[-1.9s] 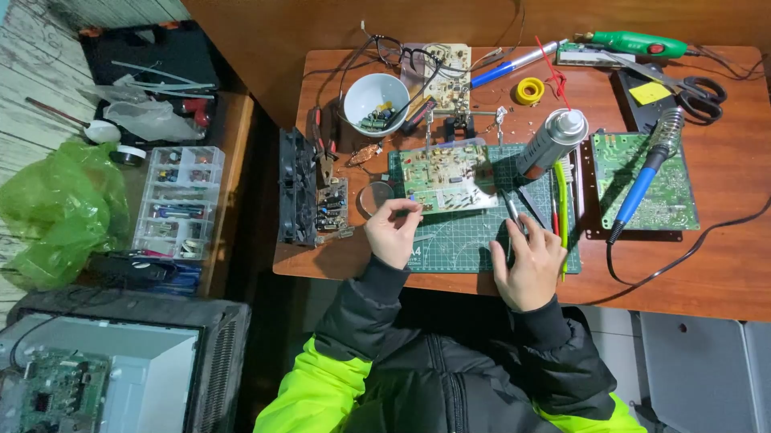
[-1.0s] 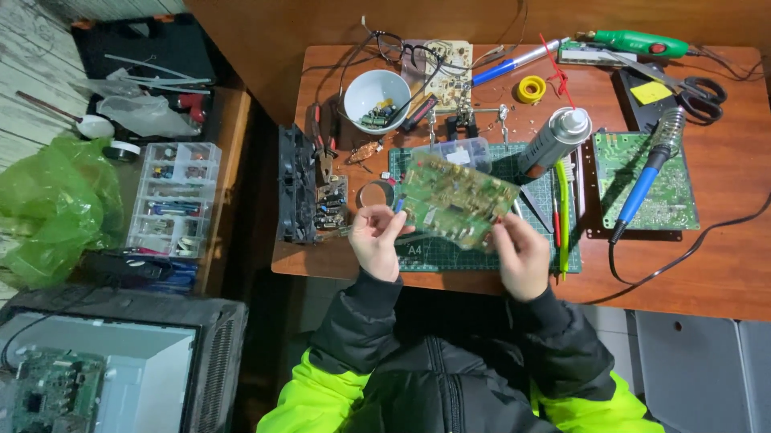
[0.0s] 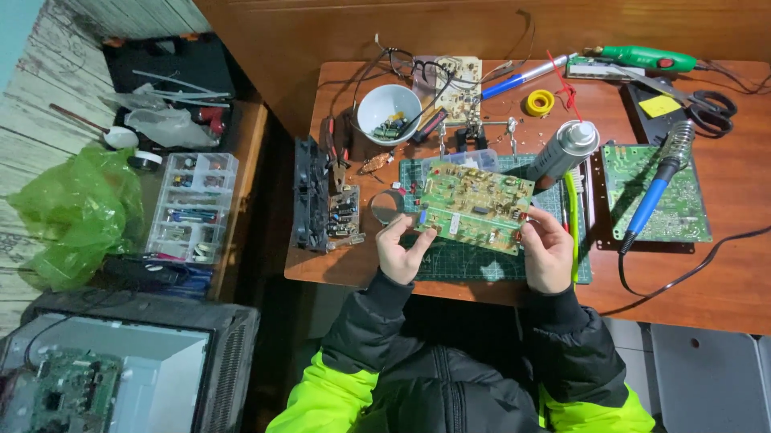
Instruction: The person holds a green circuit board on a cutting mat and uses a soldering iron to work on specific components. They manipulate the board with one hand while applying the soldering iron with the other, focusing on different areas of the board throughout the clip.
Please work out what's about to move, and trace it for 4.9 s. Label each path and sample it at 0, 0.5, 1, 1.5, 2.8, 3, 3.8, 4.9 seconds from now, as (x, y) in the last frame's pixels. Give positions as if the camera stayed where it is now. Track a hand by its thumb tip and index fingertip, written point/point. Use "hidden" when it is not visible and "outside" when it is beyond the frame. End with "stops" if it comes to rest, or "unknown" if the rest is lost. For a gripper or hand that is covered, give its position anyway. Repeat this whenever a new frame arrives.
green circuit board with tan component side: (475, 207) (476, 204) (494, 226) (475, 222) (476, 205) (473, 199) stops
left hand: (431, 228)/(424, 232) (441, 232)/(414, 203) (460, 229)/(465, 224) (438, 213)/(445, 218) (437, 234)/(418, 192) (431, 223)/(415, 188) (426, 212)/(416, 189) (430, 213)/(420, 193)
right hand: (528, 224)/(527, 209) (528, 225)/(526, 207) (540, 223)/(537, 211) (529, 227)/(524, 211) (531, 221)/(533, 200) (529, 222)/(532, 201) (512, 225)/(514, 208) (526, 224)/(515, 206)

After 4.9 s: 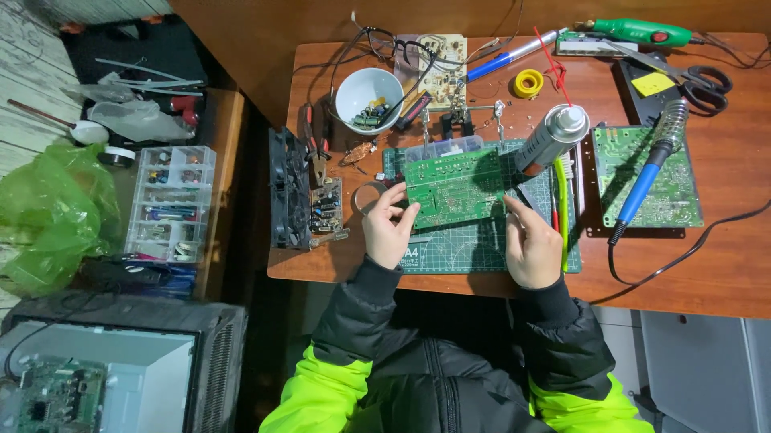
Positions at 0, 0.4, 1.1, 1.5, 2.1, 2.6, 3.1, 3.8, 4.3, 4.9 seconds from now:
left hand: (415, 205)/(404, 185) (420, 205)/(400, 178) (451, 228)/(410, 162) (447, 237)/(412, 166) (440, 227)/(418, 180) (441, 223)/(417, 182) (443, 220)/(419, 183) (445, 220)/(420, 185) (406, 213)/(402, 199) (438, 249)/(409, 267)
right hand: (515, 216)/(503, 197) (498, 213)/(499, 193) (493, 178)/(498, 141) (499, 189)/(502, 154) (488, 182)/(494, 144) (515, 230)/(506, 224) (508, 237)/(503, 228) (513, 232)/(501, 222) (514, 239)/(490, 228) (507, 238)/(501, 237)

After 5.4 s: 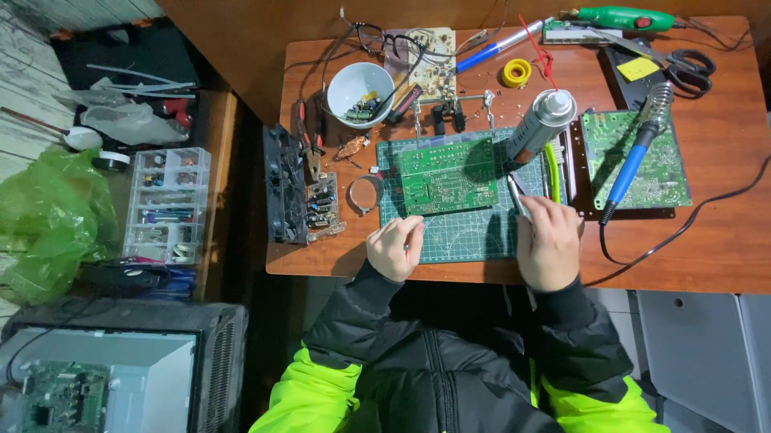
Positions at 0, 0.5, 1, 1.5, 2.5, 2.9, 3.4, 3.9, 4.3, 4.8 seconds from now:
blue-handled soldering iron: (631, 164) (631, 164) (631, 164) (631, 164) (631, 164) (631, 164) (640, 159) (580, 230) (539, 234) (538, 191)
black curved tweezers: (522, 190) (529, 200) (531, 200) (529, 188) (413, 201) (407, 197) (415, 196) (417, 198) (416, 199) (403, 210)
left hand: (420, 224)/(423, 218) (425, 225)/(427, 223) (424, 225)/(426, 224) (421, 224)/(424, 224) (412, 205)/(420, 213) (403, 207)/(414, 209) (412, 209)/(419, 207) stops
right hand: (525, 217)/(522, 200) (533, 210)/(535, 188) (528, 204)/(533, 201) (540, 198)/(539, 186) (486, 217)/(498, 198) (576, 188)/(590, 171) (645, 166)/(651, 149) (546, 223)/(576, 231) (566, 273)/(548, 212) (525, 188)/(515, 174)

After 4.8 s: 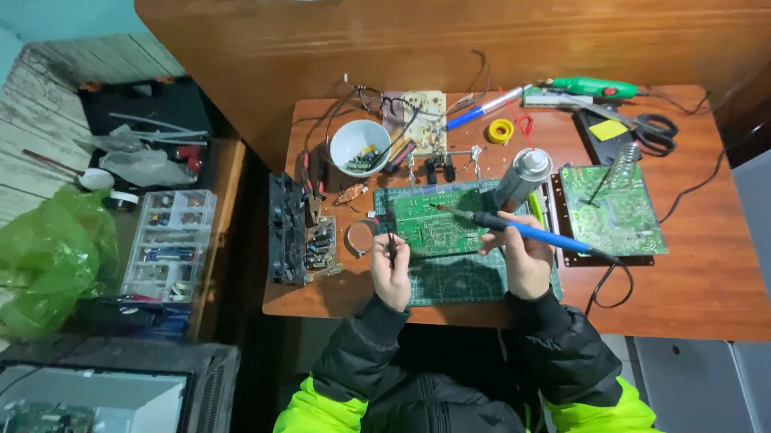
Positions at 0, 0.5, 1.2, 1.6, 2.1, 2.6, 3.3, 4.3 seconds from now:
blue-handled soldering iron: (520, 230) (527, 225) (510, 229) (504, 233) (530, 236) (570, 262) (581, 271) (572, 267)
black curved tweezers: (392, 249) (387, 252) (396, 261) (395, 268) (416, 255) (428, 270) (437, 262) (433, 263)
left hand: (400, 245)/(401, 245) (400, 246)/(400, 242) (408, 255)/(405, 248) (405, 260)/(406, 251) (419, 256)/(414, 254) (433, 267)/(432, 265) (439, 262)/(440, 258) (438, 264)/(441, 262)
right hand: (508, 227)/(498, 213) (510, 215)/(500, 227) (492, 223)/(490, 217) (491, 228)/(484, 221) (534, 231)/(518, 202) (565, 242)/(536, 226) (575, 254)/(540, 245) (565, 248)/(530, 237)

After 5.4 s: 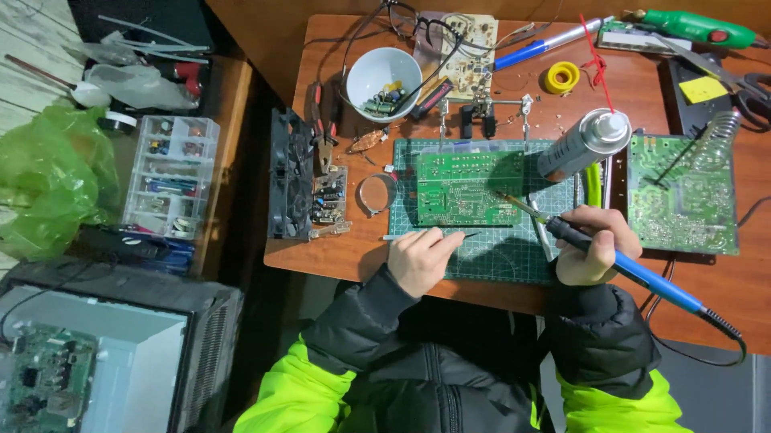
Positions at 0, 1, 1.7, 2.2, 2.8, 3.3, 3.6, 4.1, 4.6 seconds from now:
blue-handled soldering iron: (608, 253) (616, 251) (611, 246) (610, 246) (590, 258) (600, 257) (601, 255) (593, 261) (576, 257)
left hand: (455, 241)/(463, 234) (461, 239)/(465, 230) (463, 239)/(467, 232) (460, 237)/(468, 234) (447, 223)/(457, 216) (451, 225)/(458, 214) (448, 224)/(454, 211) (431, 230)/(437, 218) (436, 228)/(451, 224)
right hand: (604, 231)/(568, 215) (610, 232)/(574, 221) (606, 224)/(570, 216) (609, 223)/(566, 210) (570, 229)/(553, 227) (588, 230)/(569, 230) (589, 226)/(573, 228) (576, 233)/(564, 240) (550, 227)/(544, 246)

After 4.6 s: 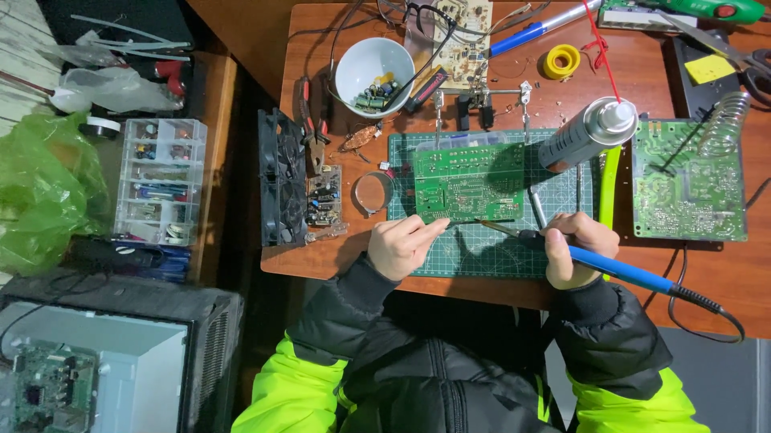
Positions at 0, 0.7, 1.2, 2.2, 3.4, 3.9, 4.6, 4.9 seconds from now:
blue-handled soldering iron: (581, 253) (589, 252) (615, 253) (607, 251) (605, 249) (602, 247) (592, 229) (599, 230)
left hand: (435, 227)/(451, 222) (440, 230)/(456, 223) (461, 246)/(462, 234) (465, 242)/(470, 239) (465, 242)/(477, 237) (465, 242)/(472, 235) (464, 242)/(458, 246) (464, 244)/(460, 244)
right hand: (554, 223)/(548, 242) (568, 222)/(558, 237) (598, 224)/(592, 234) (587, 219)/(585, 238) (591, 218)/(573, 226) (585, 214)/(572, 221) (577, 207)/(552, 209) (584, 209)/(562, 211)

